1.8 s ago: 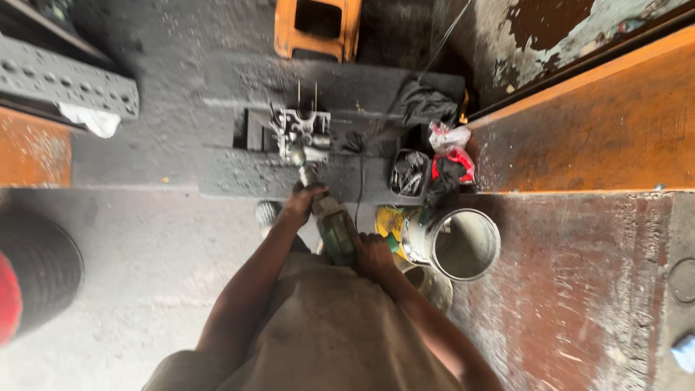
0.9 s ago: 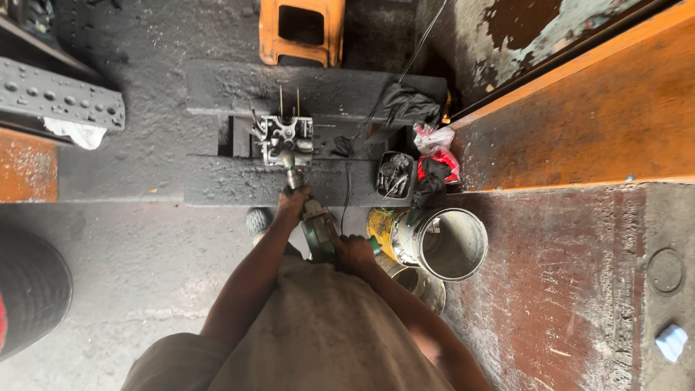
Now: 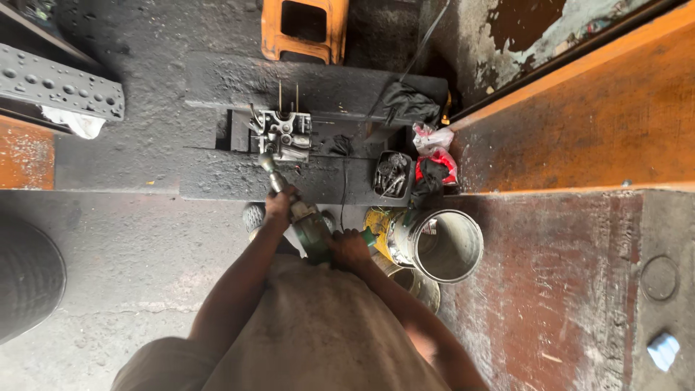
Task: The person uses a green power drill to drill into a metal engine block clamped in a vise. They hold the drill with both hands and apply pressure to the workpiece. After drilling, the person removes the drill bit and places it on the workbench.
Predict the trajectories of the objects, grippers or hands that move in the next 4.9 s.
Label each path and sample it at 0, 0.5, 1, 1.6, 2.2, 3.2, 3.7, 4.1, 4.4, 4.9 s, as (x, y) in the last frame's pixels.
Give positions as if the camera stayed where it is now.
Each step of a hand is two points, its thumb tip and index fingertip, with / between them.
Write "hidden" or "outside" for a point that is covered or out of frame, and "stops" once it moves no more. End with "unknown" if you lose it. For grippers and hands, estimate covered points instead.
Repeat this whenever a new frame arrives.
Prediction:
green power drill: (309, 229) (311, 217) (314, 222) (301, 229) (320, 218) (320, 224) (298, 218) (304, 211) (312, 209) (309, 226)
ball-headed grinding bit: (266, 163) (270, 172) (283, 169) (289, 161) (287, 167) (279, 170) (272, 151) (280, 146) (290, 147) (275, 168)
left hand: (296, 185)/(291, 182) (286, 186)/(299, 183) (311, 186)/(319, 193) (306, 188)/(316, 196) (313, 186)/(323, 194) (314, 190)/(328, 198) (289, 178)/(313, 185) (299, 172)/(324, 182) (312, 171)/(327, 177) (303, 193)/(321, 202)
right hand: (330, 265)/(321, 227) (326, 255)/(333, 209) (310, 254)/(334, 214) (291, 262)/(325, 226) (313, 238)/(329, 201) (312, 245)/(332, 206) (292, 245)/(319, 197) (294, 243)/(322, 192) (296, 234)/(327, 189) (297, 254)/(326, 208)

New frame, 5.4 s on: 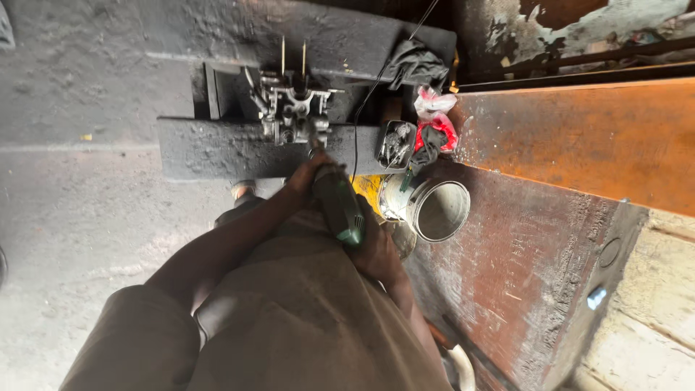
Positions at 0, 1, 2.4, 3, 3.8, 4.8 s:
green power drill: (338, 204) (328, 212) (293, 219) (291, 200) (285, 194) (291, 212)
ball-headed grinding bit: (311, 129) (301, 129) (296, 129) (304, 112) (292, 108) (304, 117)
left hand: (327, 161)/(339, 169) (318, 165)/(335, 169) (305, 172)/(301, 170) (311, 153)/(301, 142) (301, 149)/(297, 144) (308, 151)/(307, 157)
right hand: (338, 241)/(365, 196) (337, 247)/(357, 199) (283, 256)/(314, 219) (281, 235)/(317, 198) (278, 234)/(311, 194) (288, 251)/(307, 213)

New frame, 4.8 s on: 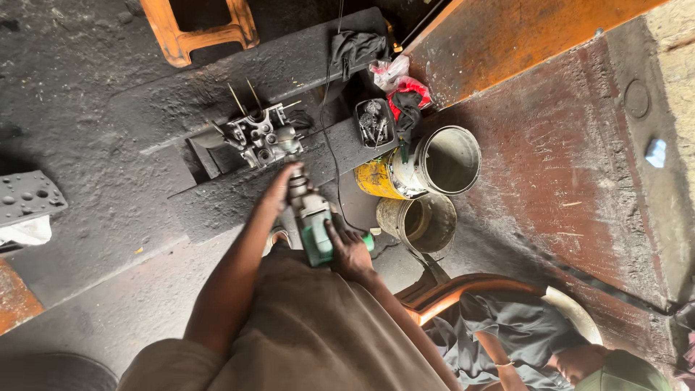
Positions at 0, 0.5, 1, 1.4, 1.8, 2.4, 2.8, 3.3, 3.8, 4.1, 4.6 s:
green power drill: (315, 226) (302, 231) (311, 229) (326, 214) (337, 211) (370, 226) (383, 243) (383, 249) stops
ball-headed grinding bit: (286, 138) (210, 205) (214, 216) (239, 175) (260, 181) (299, 176) (349, 153) (369, 150) (355, 162) hidden hidden
left hand: (303, 165)/(306, 171) (246, 208)/(246, 209) (255, 211)/(249, 215) (282, 177)/(279, 175) (280, 187)/(282, 177) (311, 180)/(309, 184) (358, 159)/(352, 166) (366, 158)/(364, 157) (362, 159)/(357, 152) (350, 154)/(342, 149) (345, 148)/(342, 122)
right hand: (332, 265)/(329, 219) (335, 230)/(308, 223) (341, 222)/(316, 221) (354, 214)/(332, 200) (368, 210)/(344, 197) (388, 239)/(372, 215) (397, 265)/(394, 232) (394, 274)/(395, 241) (391, 272)/(396, 243) (393, 277)/(397, 245) (391, 279)/(397, 246)

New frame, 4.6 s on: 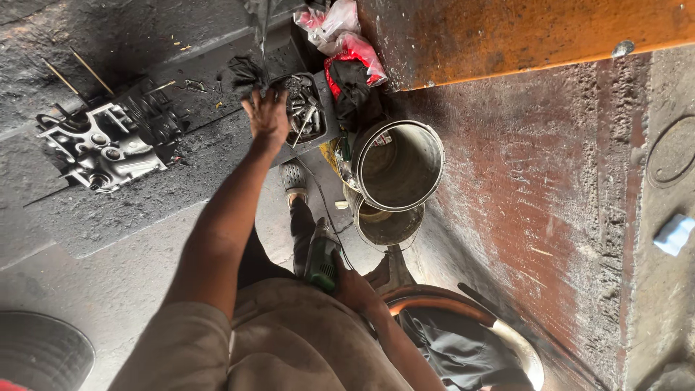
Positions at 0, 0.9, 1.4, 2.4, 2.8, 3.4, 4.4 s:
green power drill: (320, 258) (323, 259) (326, 255) (316, 211) (311, 203) (311, 199) (314, 183)
slim metal grinding bit: hidden hidden (277, 101) (247, 174) (238, 177) (239, 171) (206, 141)
left hand: (290, 120)/(284, 86) (270, 123)/(273, 105) (266, 103)/(266, 114) (256, 168)/(264, 167) (240, 171)/(245, 170) (232, 161)/(242, 160) (252, 125)/(256, 129)
right hand: (323, 291)/(339, 248) (318, 290)/(338, 251) (322, 286)/(340, 246) (350, 266)/(324, 205) (347, 246)/(315, 195) (347, 244)/(317, 190) (341, 206)/(307, 166)

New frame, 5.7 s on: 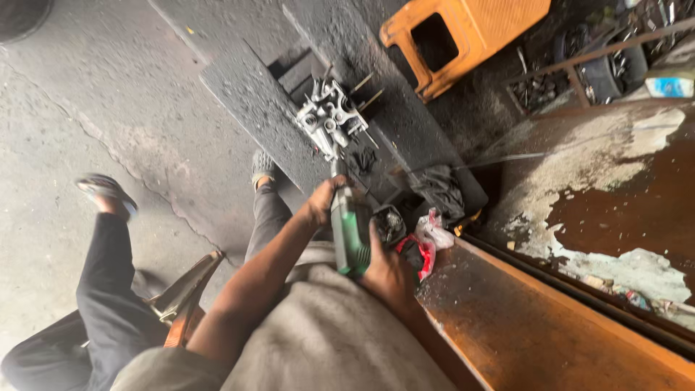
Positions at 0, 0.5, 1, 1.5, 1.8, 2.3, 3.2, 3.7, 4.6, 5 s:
green power drill: (350, 226) (339, 215) (393, 202) (388, 208) (383, 220) (380, 222) (324, 233) (324, 224) (304, 232) (312, 215)
slim metal grinding bit: (335, 154) (334, 143) (342, 142) (340, 142) (339, 145) (336, 150) (329, 158) (330, 153) (334, 156) (331, 147)
left hand: (346, 179)/(354, 182) (341, 168)/(346, 171) (370, 154)/(365, 163) (369, 158)/(370, 171) (366, 195)/(370, 201) (366, 175)/(368, 184) (332, 200)/(337, 197) (318, 212)/(340, 191) (322, 215)/(338, 190) (327, 200)/(341, 174)
right hand: (345, 267)/(376, 215) (335, 263)/(361, 208) (403, 247)/(403, 205) (398, 253)/(407, 213) (398, 258)/(401, 224) (391, 264)/(407, 218) (316, 268)/(356, 220) (307, 257)/(347, 217) (280, 268)/(332, 234) (298, 254)/(345, 215)

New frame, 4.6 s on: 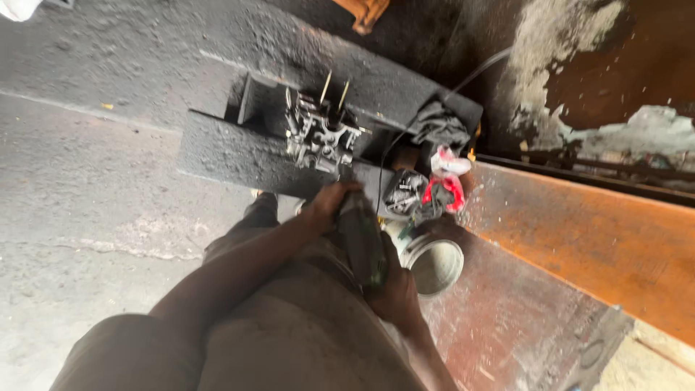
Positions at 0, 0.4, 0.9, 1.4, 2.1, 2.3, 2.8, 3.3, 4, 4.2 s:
green power drill: (361, 239) (356, 220) (362, 212) (376, 223) (367, 228) (360, 220) (365, 228) (367, 216) (407, 149) (404, 136)
slim metal grinding bit: (343, 162) (334, 153) (337, 154) (341, 156) (336, 153) (329, 152) (332, 155) (327, 151) (328, 136) (322, 131)
left hand: (360, 212)/(362, 186) (355, 195)/(351, 165) (355, 180)/(356, 166) (368, 176)/(373, 184) (354, 179)/(364, 181) (344, 169)/(355, 175) (352, 194)/(352, 177) (346, 169)/(359, 175) (353, 118)/(358, 132) (351, 113)/(354, 127)
right hand: (365, 279)/(385, 231) (371, 262)/(385, 209) (371, 259)/(384, 207) (374, 268)/(387, 227) (367, 274)/(382, 235) (364, 267)/(379, 223) (365, 275)/(380, 232) (371, 254)/(390, 213) (429, 176)/(417, 164) (437, 169)/(421, 161)

